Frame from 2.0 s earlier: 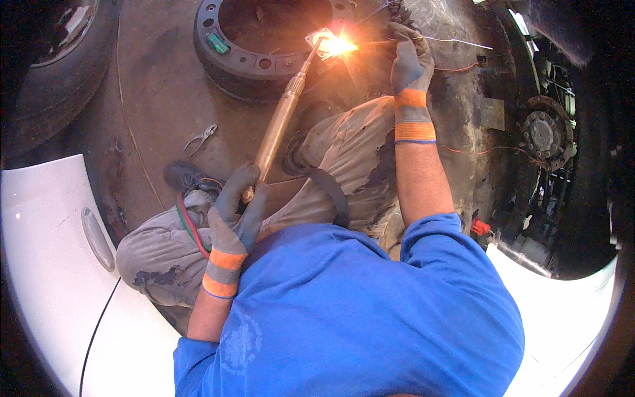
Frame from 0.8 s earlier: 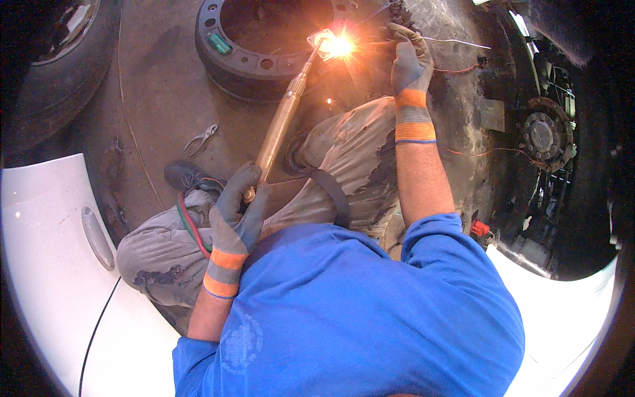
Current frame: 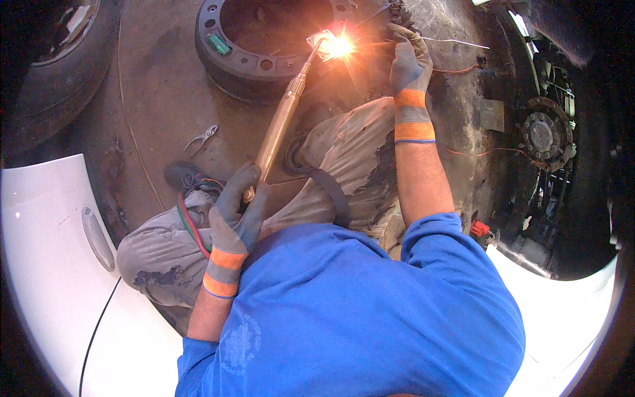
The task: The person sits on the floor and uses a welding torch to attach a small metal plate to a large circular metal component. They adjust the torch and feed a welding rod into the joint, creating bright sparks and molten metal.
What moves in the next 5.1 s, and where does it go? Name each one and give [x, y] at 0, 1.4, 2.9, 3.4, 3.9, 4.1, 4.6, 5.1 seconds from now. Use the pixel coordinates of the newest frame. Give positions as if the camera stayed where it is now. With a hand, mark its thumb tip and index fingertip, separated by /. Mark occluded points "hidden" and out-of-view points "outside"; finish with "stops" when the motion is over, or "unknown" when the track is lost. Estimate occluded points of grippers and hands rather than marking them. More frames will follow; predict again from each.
brass gas welding torch: [286, 110] [280, 74] [353, 131] [368, 155] [224, 30] [154, 21] [73, 72] [80, 71]
thin welding rod: [416, 39] [475, 86] hidden hidden hidden hidden hidden hidden
plastic bottle with green label and yellow cap: hidden hidden [379, 203] [386, 186] [488, 161] [521, 126] [265, 73] [230, 118]
left hand: [261, 192]/[254, 175] [231, 204]/[224, 177] [293, 186]/[288, 166] [317, 216]/[298, 176] [183, 138]/[168, 112] [139, 130]/[125, 114] [94, 159]/[83, 152] [98, 155]/[87, 149]
right hand: [400, 44]/[391, 28] [463, 78]/[463, 68] [367, 214]/[382, 216] [383, 188]/[405, 183] [505, 183]/[511, 171] [518, 143]/[532, 133] [295, 59]/[297, 42] [273, 89]/[253, 86]

